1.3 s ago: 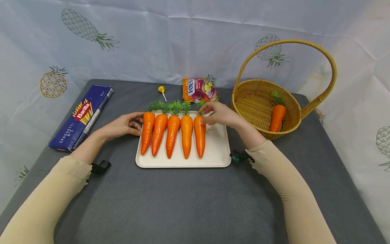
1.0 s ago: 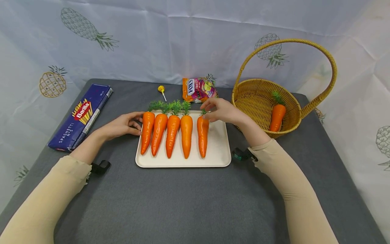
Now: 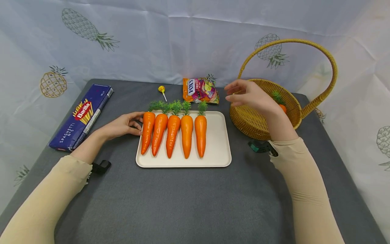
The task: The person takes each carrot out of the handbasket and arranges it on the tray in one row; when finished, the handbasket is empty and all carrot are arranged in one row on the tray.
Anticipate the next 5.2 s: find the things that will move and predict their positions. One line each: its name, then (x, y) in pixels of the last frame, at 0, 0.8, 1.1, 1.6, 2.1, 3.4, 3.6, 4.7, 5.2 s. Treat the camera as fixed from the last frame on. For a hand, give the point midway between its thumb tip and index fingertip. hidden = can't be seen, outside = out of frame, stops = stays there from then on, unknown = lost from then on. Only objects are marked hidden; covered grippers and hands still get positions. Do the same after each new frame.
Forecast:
orange carrot with green top: (283, 109) (283, 109) (283, 109) (283, 109) (283, 109) (283, 109) (283, 109) (272, 119) (272, 119)
right hand: (226, 93) (252, 83) (258, 82) (268, 83) (274, 84) (276, 97) (276, 98) (271, 106) (269, 106)

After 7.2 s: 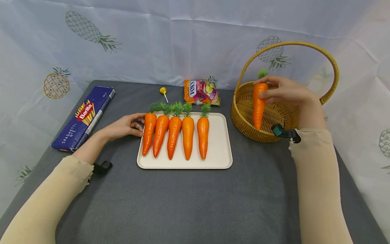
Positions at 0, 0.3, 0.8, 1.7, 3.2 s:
orange carrot with green top: (259, 105) (252, 108) (243, 114) (224, 126) (215, 138)
right hand: (258, 89) (251, 91) (239, 97) (220, 110) (211, 124)

